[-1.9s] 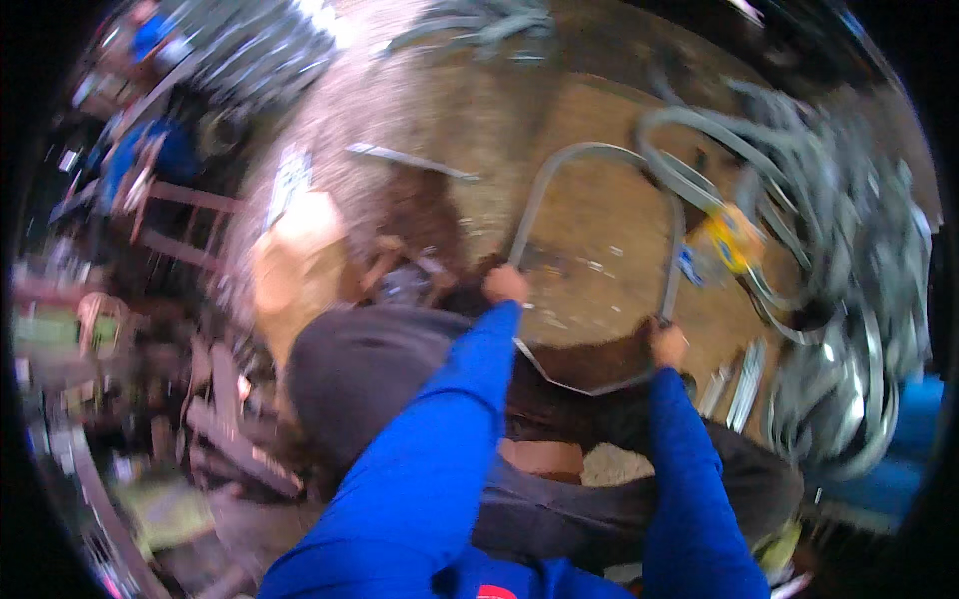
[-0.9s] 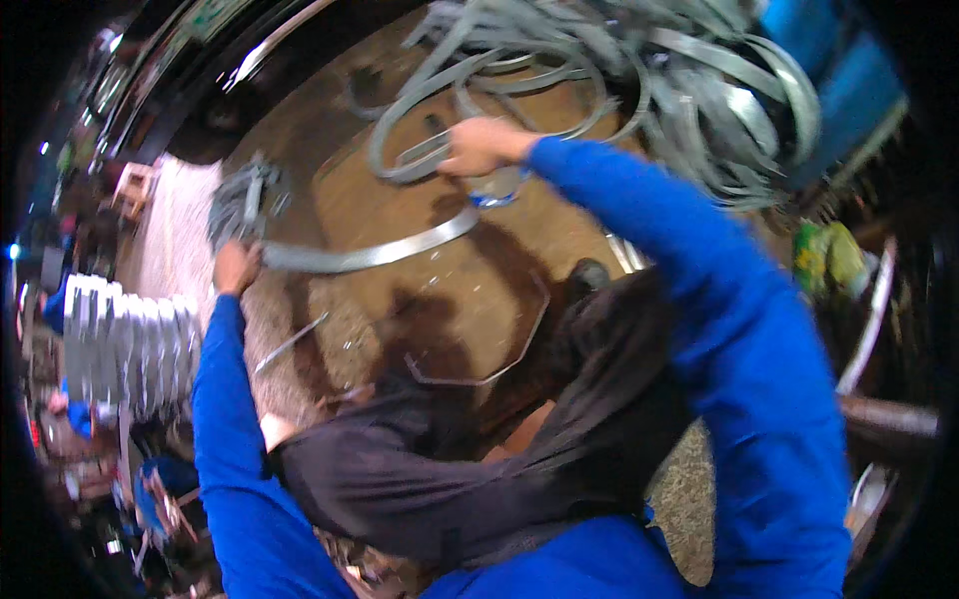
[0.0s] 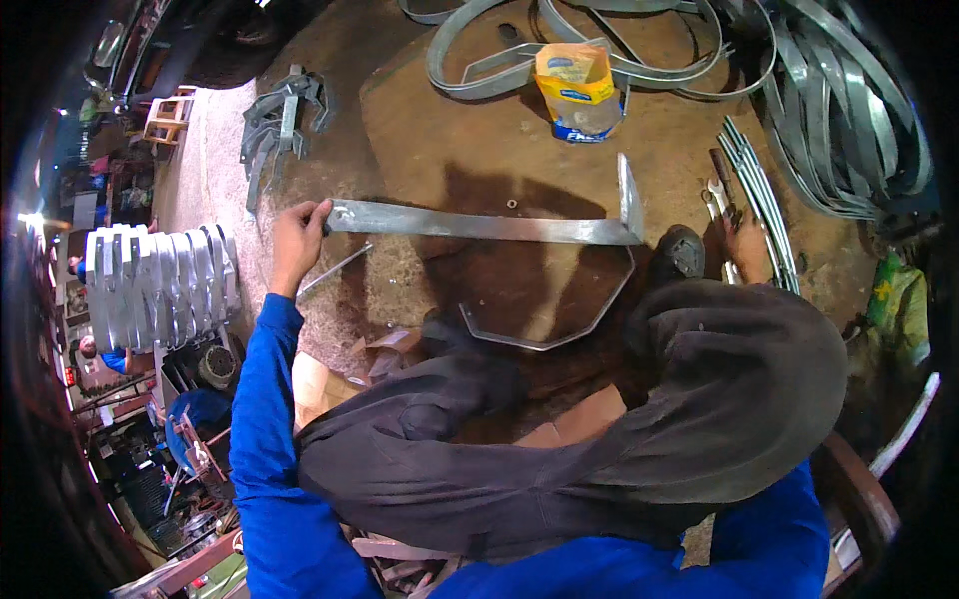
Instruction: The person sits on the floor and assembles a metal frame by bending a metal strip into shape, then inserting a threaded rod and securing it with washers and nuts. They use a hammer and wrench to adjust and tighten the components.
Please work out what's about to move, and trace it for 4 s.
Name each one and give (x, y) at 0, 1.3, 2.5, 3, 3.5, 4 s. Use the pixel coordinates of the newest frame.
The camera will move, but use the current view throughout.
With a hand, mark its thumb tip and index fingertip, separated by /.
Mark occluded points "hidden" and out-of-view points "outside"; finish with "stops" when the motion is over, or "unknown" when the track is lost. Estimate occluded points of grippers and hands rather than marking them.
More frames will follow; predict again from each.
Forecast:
U-shaped metal strip: (532, 229) (531, 238) (536, 230) (536, 230) (544, 230) (580, 231)
round file with wooden handle: (727, 192) hidden (399, 285) (408, 266) (398, 250) (397, 239)
left hand: (326, 203)/(323, 220) (349, 193)/(344, 200) (341, 200)/(339, 203) stops

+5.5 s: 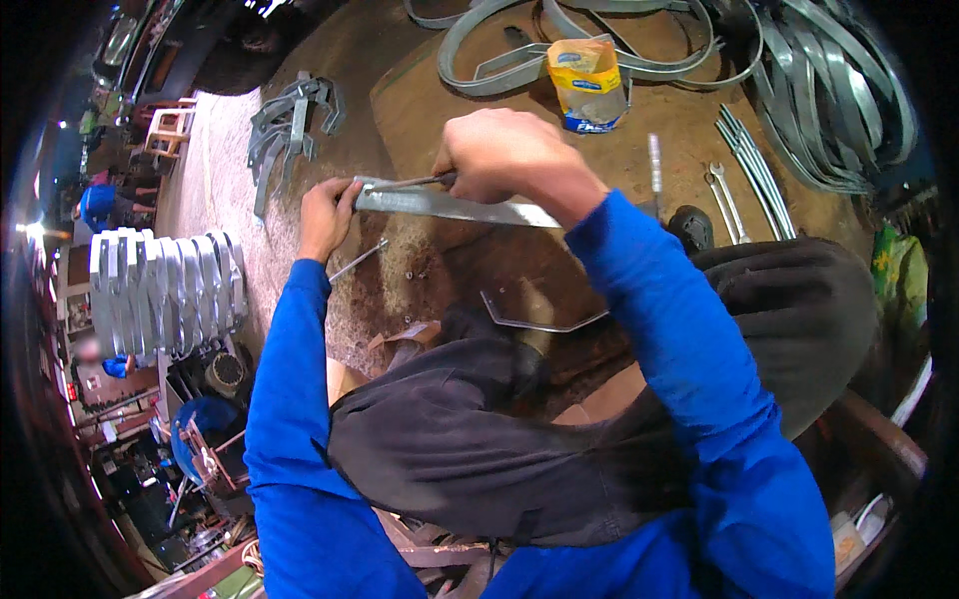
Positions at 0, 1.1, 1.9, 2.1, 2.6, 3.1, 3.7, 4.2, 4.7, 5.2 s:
U-shaped metal strip: (532, 216) (526, 238) (507, 239) (515, 232) (529, 231) (534, 229) (552, 223) (551, 216) (628, 234) (626, 244)
round file with wooden handle: (420, 181) (419, 159) (417, 168) (414, 148) (417, 144) (419, 129) (420, 119) (790, 1) (788, 107) (764, 180)
left hand: (358, 184)/(354, 185) (380, 137)/(378, 135) (380, 134)/(378, 134) (393, 122)/(391, 122) (391, 121)/(390, 120) (397, 116)/(395, 114) (401, 107)/(399, 107) (376, 118)/(374, 117) (377, 106)/(373, 107) (376, 107)/(371, 105)
right hand: (480, 186)/(455, 173) (484, 175)/(475, 154) (453, 187)/(465, 181) (434, 162)/(454, 157) (443, 155)/(460, 155) (451, 146)/(459, 141) (443, 140)/(457, 133) (854, 91)/(826, 53) (809, 144)/(801, 142) (767, 200)/(765, 209)

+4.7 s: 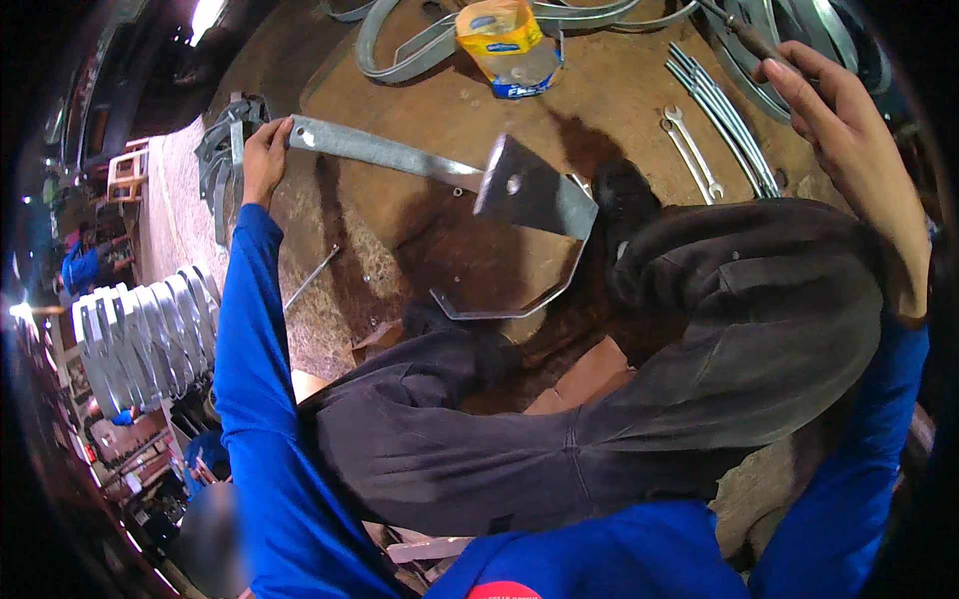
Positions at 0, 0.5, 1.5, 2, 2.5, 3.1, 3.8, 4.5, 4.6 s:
U-shaped metal strip: (562, 207) (565, 217) (690, 247) (690, 247) (674, 258) (656, 251) (614, 223) (536, 206) (533, 210)
round file with wooden handle: (734, 27) (725, 120) (776, 310) (805, 299) (779, 343) (741, 338) (659, 249) (577, 217) (569, 219)
left hand: (287, 122)/(286, 122) (287, 122)/(285, 121) (385, 167)/(373, 55) (603, 281)/(589, 148) (545, 254)/(535, 169) (513, 242)/(505, 152) (505, 223)/(498, 135) (492, 216)/(500, 140) (501, 215)/(511, 140)
right hand: (769, 69)/(760, 69) (731, 142)/(731, 152) (834, 398)/(843, 340) (851, 400)/(861, 345) (845, 433)/(854, 381) (798, 410)/(804, 359) (708, 315)/(695, 287) (614, 252)/(608, 235) (582, 239)/(578, 222)

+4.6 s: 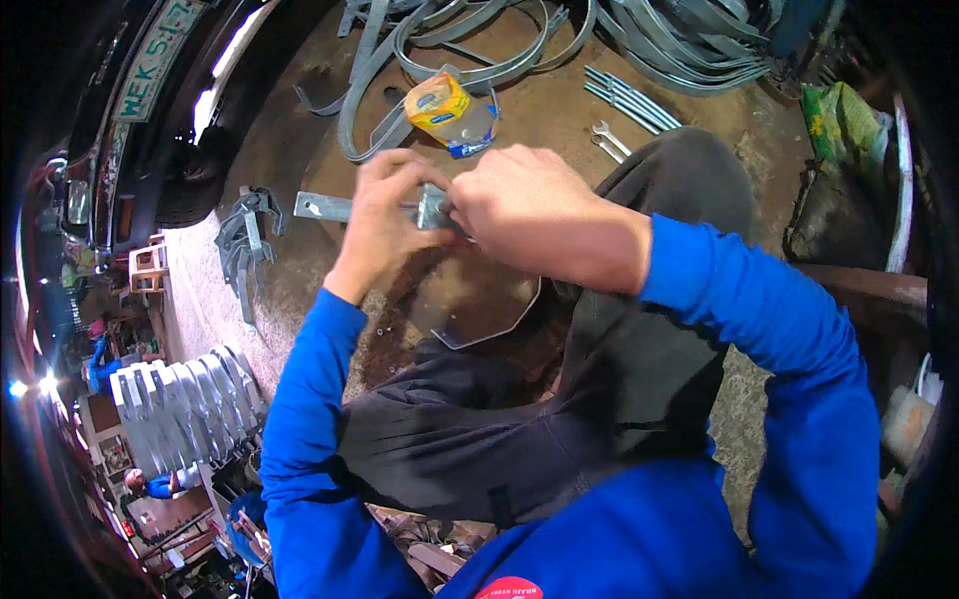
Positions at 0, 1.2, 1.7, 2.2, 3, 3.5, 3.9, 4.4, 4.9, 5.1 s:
U-shaped metal strip: (433, 210) (470, 233) (469, 230) (459, 227) (466, 229) (465, 241) (465, 226) (473, 220) (456, 218) (439, 215)
round file with wooden handle: (448, 207) (449, 201) (440, 186) (443, 196) (436, 188) (438, 195) (441, 191) (443, 180) (437, 190) (440, 193)
left hand: (442, 230)/(433, 179) (438, 226)/(425, 172) (440, 214)/(425, 159) (429, 220)/(419, 169) (436, 215)/(421, 163) (438, 218)/(418, 165) (407, 213)/(397, 165) (417, 214)/(400, 166) (428, 217)/(404, 168) (416, 234)/(393, 176)
right hand: (455, 214)/(458, 208) (482, 210)/(488, 198) (470, 196)/(482, 181) (494, 214)/(499, 199) (477, 195)/(493, 184) (450, 199)/(462, 185) (495, 210)/(506, 194) (471, 198)/(497, 172) (459, 198)/(479, 185) (454, 228)/(472, 215)

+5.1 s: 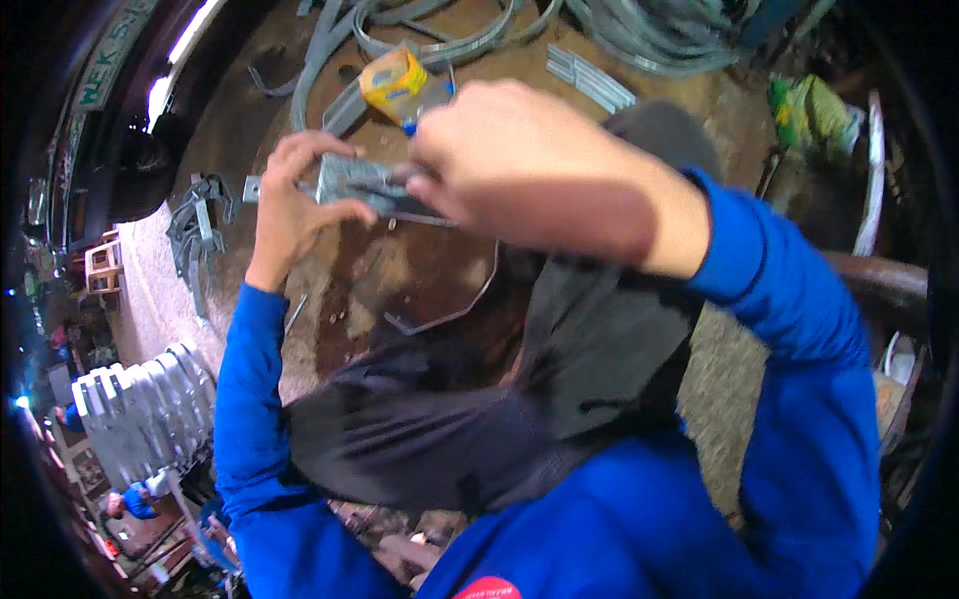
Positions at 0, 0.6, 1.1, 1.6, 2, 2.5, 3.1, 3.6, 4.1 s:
U-shaped metal strip: (397, 198) (433, 210) (439, 209) (419, 184) (373, 193) (396, 229) (398, 249) (394, 257) (384, 269)
round file with wooden handle: (399, 175) (692, 80) (506, 156) stops
threaded rod with nuts: hidden hidden hidden (629, 107) (595, 69) outside (420, 68) (345, 100) (380, 93)
left hand: (373, 220)/(349, 159) (322, 238)/(300, 193) (281, 241)/(257, 214) (265, 215)/(252, 188) (288, 202)/(276, 163) (219, 142)/(288, 124) (235, 132)/(306, 125) (244, 120)/(321, 122) (239, 126)/(311, 132)
right hand: (413, 211)/(433, 197) (698, 134)/(696, 131) (635, 148)/(640, 138) (651, 137)/(657, 128) (673, 105)/(661, 97) outside outside/(601, 49) unknown

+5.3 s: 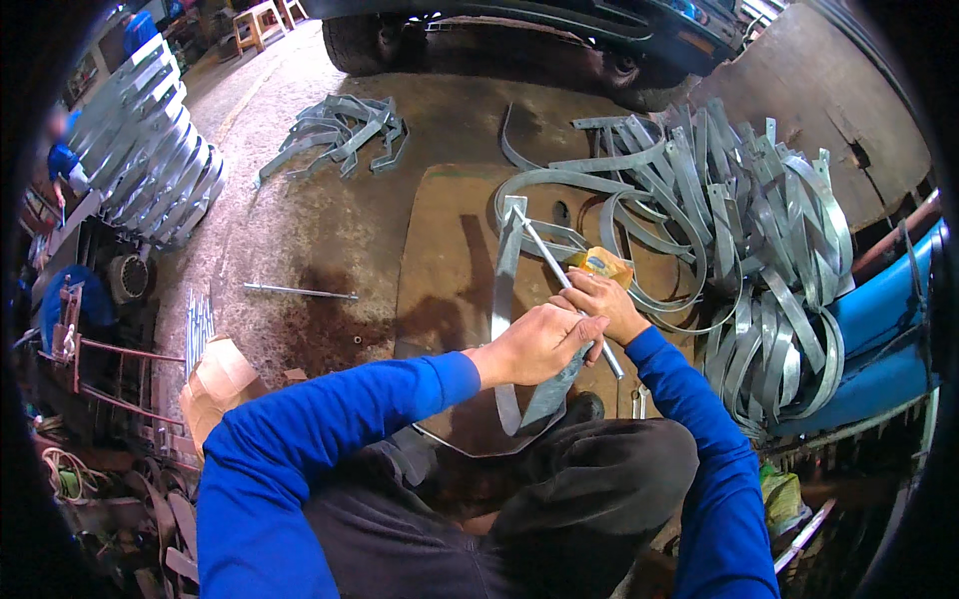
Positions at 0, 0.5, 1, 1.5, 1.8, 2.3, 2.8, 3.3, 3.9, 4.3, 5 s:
U-shaped metal strip: (517, 424) (512, 427) (510, 428) (509, 434) (521, 421) (498, 403) (485, 395) (545, 345) (508, 188) (496, 231) (489, 244)
threaded rod with nuts: (562, 279) (556, 264) (586, 294) (625, 312) (678, 300) (746, 386) (683, 367) (694, 401) stops
left hand: (605, 322)/(587, 354) (597, 369)/(580, 387) (601, 346)/(582, 380) (599, 363)/(577, 406) (597, 318)/(582, 377) (509, 268)/(508, 306) (388, 351)/(396, 334) (461, 336)/(419, 290) (404, 264)/(400, 298) (407, 306)/(402, 333) (424, 319)/(428, 338)
right hand: (565, 305)/(560, 294) (541, 267)/(546, 264) (579, 315)/(579, 305) (608, 326)/(616, 320) (678, 302)/(673, 304) (741, 371)/(738, 385) (675, 378)/(681, 385) (636, 370)/(634, 343) (564, 225)/(578, 246) (527, 251)/(547, 266) (442, 407)/(457, 402)

